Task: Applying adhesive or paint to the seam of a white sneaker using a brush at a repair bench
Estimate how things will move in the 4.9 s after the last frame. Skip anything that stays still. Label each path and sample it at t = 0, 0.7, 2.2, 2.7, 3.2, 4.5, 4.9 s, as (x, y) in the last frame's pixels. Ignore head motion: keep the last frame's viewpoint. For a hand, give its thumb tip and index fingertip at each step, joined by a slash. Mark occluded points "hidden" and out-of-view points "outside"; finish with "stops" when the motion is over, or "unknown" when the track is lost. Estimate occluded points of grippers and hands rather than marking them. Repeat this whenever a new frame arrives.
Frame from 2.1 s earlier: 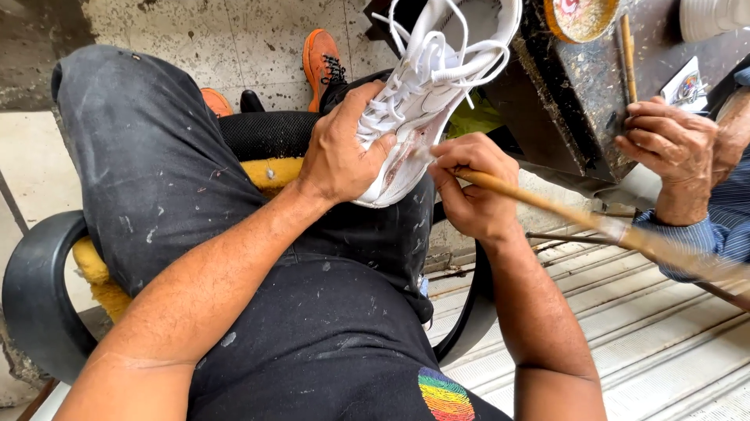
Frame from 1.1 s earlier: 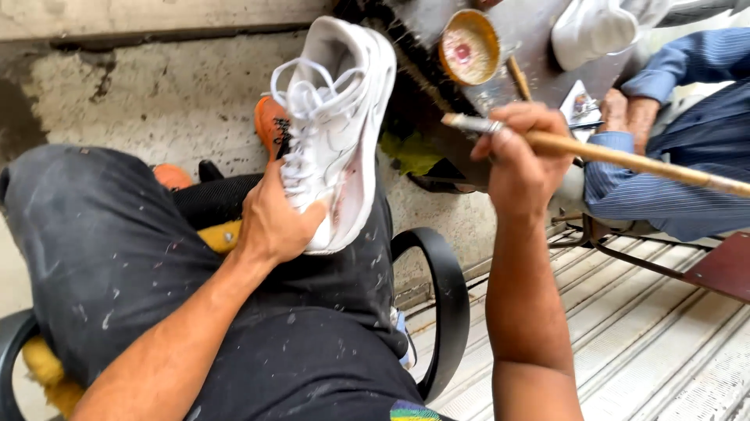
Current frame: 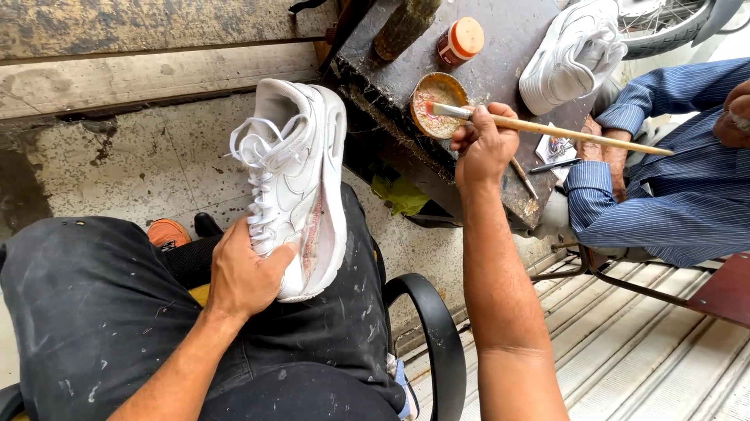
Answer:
white sneaker with loose sole: (295, 187) (311, 186) (317, 200) (313, 198) (318, 197) (316, 196) (332, 203)
long wooden-handled brush: (551, 130) (524, 159) (425, 320) (413, 341) (417, 338) (427, 296) (469, 249)
left hand: (290, 243)/(266, 225) (296, 251)/(272, 222) (294, 260)/(277, 221) (296, 252)/(283, 228) (293, 247)/(282, 231) (298, 244)/(287, 233) (316, 264)/(293, 213)
right hand: (481, 107)/(491, 110) (477, 129)/(481, 137) (332, 257)/(328, 270) (338, 264)/(333, 274) (336, 263)/(331, 275) (324, 247)/(325, 258) (340, 248)/(344, 251)

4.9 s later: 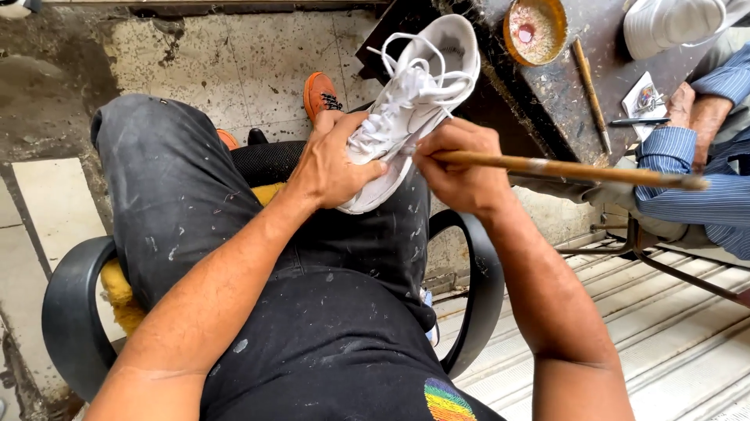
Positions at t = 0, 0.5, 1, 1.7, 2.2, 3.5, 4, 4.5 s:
long wooden-handled brush: (553, 168) (554, 186) (509, 218) (528, 191) (512, 258) (702, 132) (713, 18) (662, 68)
left hand: (386, 169)/(368, 119) (378, 159)/(368, 123) (373, 156)/(359, 126) (373, 157)/(358, 128) (371, 159)/(359, 129) (380, 192)/(366, 113) (372, 162)/(352, 122) (384, 153)/(360, 120)
right hand: (415, 154)/(421, 156) (409, 174)/(409, 178) (394, 183)/(397, 190) (390, 193)/(401, 191) (385, 198)/(390, 204) (631, 83)/(622, 97) (570, 30)/(576, 23) (621, 34)/(626, 40)

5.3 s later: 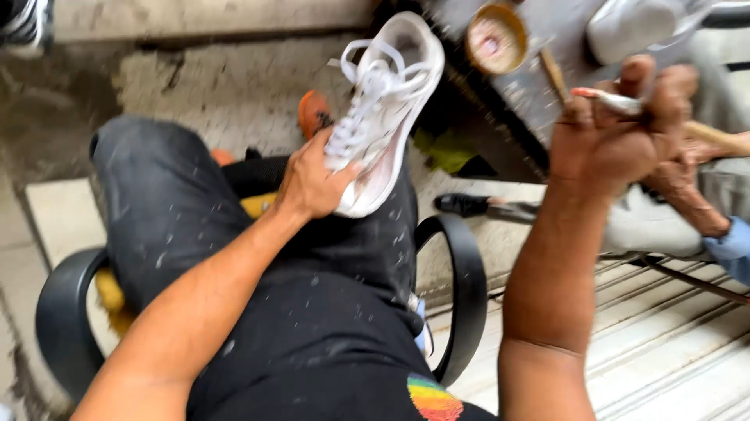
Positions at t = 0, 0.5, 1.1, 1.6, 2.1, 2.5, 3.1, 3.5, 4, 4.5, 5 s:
white sneaker with loose sole: (384, 115) (386, 118) (383, 120) (387, 123) (392, 123) (389, 119) (394, 122) (395, 119) (393, 122) (386, 138) (404, 154)
long wooden-handled brush: (691, 129) (511, 141) (495, 133) (511, 159) (517, 200) (507, 147) (486, 120) (516, 121) (543, 177) (508, 224) (503, 272)
left hand: (357, 166)/(339, 127) (356, 164)/(341, 124) (355, 163)/(342, 127) (360, 159)/(344, 125) (364, 164)/(347, 124) (362, 162)/(343, 123) (375, 170)/(351, 125) (377, 173)/(351, 128) (365, 166)/(350, 126) (362, 192)/(348, 146) (401, 205)/(367, 166)
right hand: (669, 82)/(656, 106) (393, 189)/(404, 177) (384, 173)/(403, 173) (389, 179)/(401, 173) (373, 185)/(383, 182) (380, 189)/(391, 184) (374, 196)/(384, 190) (392, 177)/(394, 173) (413, 185)/(418, 181) (406, 178)/(411, 184) (432, 201)/(432, 203)

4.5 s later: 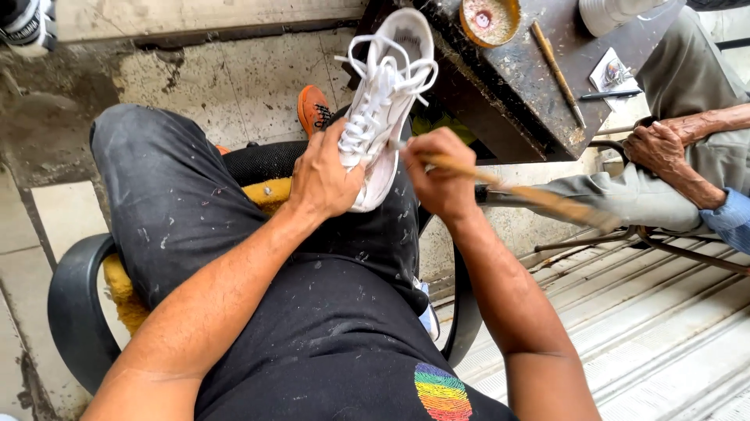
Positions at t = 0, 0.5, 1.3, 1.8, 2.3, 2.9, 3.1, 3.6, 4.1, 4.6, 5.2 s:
white sneaker with loose sole: (382, 111) (400, 127) (383, 131) (379, 132) (380, 130) (379, 129) (377, 130) (378, 137) (380, 139) (380, 136) (374, 133)
long wooden-handled brush: (504, 186) (501, 233) (515, 199) (520, 189) (509, 196) (497, 203) (516, 209) (477, 143) (466, 163) (493, 221) (430, 228)
left hand: (361, 165)/(345, 121) (399, 176)/(365, 142) (356, 169)/(338, 142) (352, 170)/(336, 148) (351, 170)/(336, 148) (350, 172)/(336, 151) (349, 172)/(336, 151) (351, 175)/(337, 150) (353, 178)/(335, 150) (358, 182)/(342, 151) (355, 174)/(340, 153)
right hand: (403, 148)/(408, 153) (429, 169)/(429, 170) (403, 186)/(408, 191) (403, 183)/(407, 181) (388, 196)/(394, 197) (382, 203)/(388, 203) (396, 186)/(401, 190) (380, 205)/(386, 200) (381, 203)/(390, 205) (390, 215)/(391, 219) (403, 147)/(398, 161)

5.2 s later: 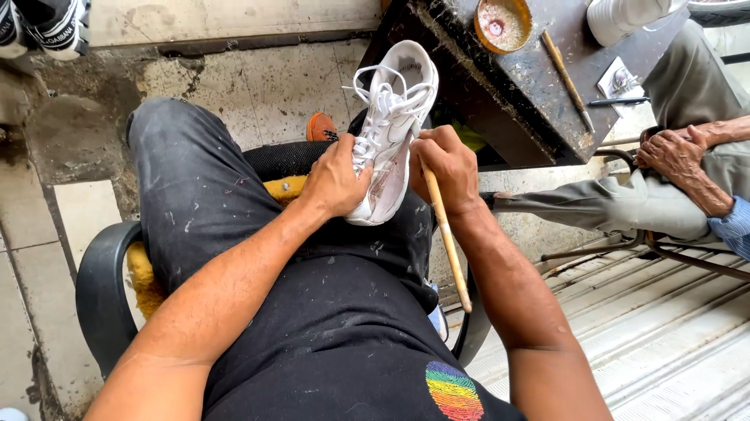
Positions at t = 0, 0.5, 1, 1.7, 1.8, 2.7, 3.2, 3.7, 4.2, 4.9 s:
white sneaker with loose sole: (389, 132) (360, 108) (307, 190) (294, 246) (295, 246) (302, 251) (296, 253) (295, 250) (314, 216) (322, 192)
long wooden-handled brush: (443, 222) (535, 204) (488, 111) (404, 164) (398, 168) (354, 207) (329, 276) (321, 268) (504, 97) (461, 89)
left hand: (370, 171)/(355, 152) (366, 144)/(344, 125) (323, 342)/(330, 309) (340, 226)/(325, 195) (340, 227)/(325, 199) (340, 258)/(317, 214) (334, 249)/(306, 231) (364, 236)/(351, 210) (342, 194)/(332, 163) (402, 193)/(376, 112)
right hand: (417, 144)/(412, 158) (458, 204)/(465, 197) (403, 211)/(408, 183) (365, 229)/(374, 187) (365, 225)/(374, 191) (368, 250)/(368, 204) (362, 232)/(364, 214) (361, 232)/(363, 212) (426, 174)/(401, 159) (429, 131)/(401, 124)

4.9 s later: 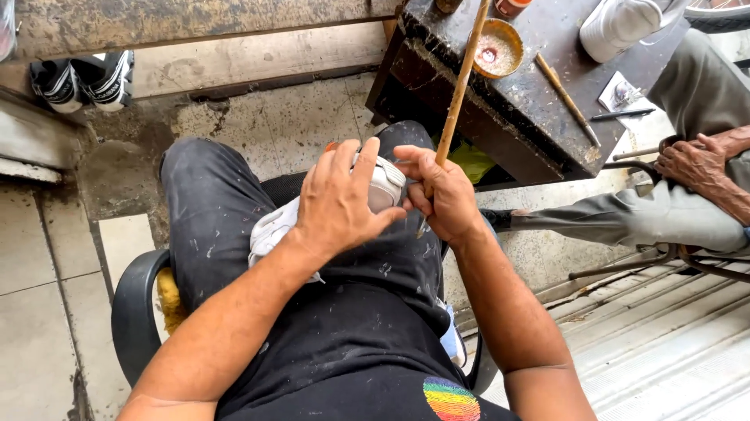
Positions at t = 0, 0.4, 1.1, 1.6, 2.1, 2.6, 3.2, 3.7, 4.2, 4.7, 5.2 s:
white sneaker with loose sole: (326, 216) (354, 200) (384, 189) (381, 186) (380, 197) (381, 200) (382, 205) stops
long wooden-handled brush: (454, 115) (519, 82) (635, 44) (634, 41) (589, 107) (638, 110) (552, 216) (539, 219) (545, 218) (518, 227) (520, 227)
left hand: (403, 215)/(373, 141) (403, 172)/(395, 113) (432, 148)/(411, 117) (429, 147)/(406, 118) (425, 146)/(407, 122) (415, 152)/(407, 118) (417, 154)/(408, 121) stops
right hand: (425, 154)/(400, 150) (480, 112)/(435, 128) (516, 55)/(522, 38) (554, 34)/(567, 34) (570, 62)/(559, 69) (592, 72)/(589, 82) (441, 153)/(449, 148) (438, 151)/(441, 150) (441, 153)/(443, 154) (435, 148)/(436, 146) (435, 149)/(437, 149)

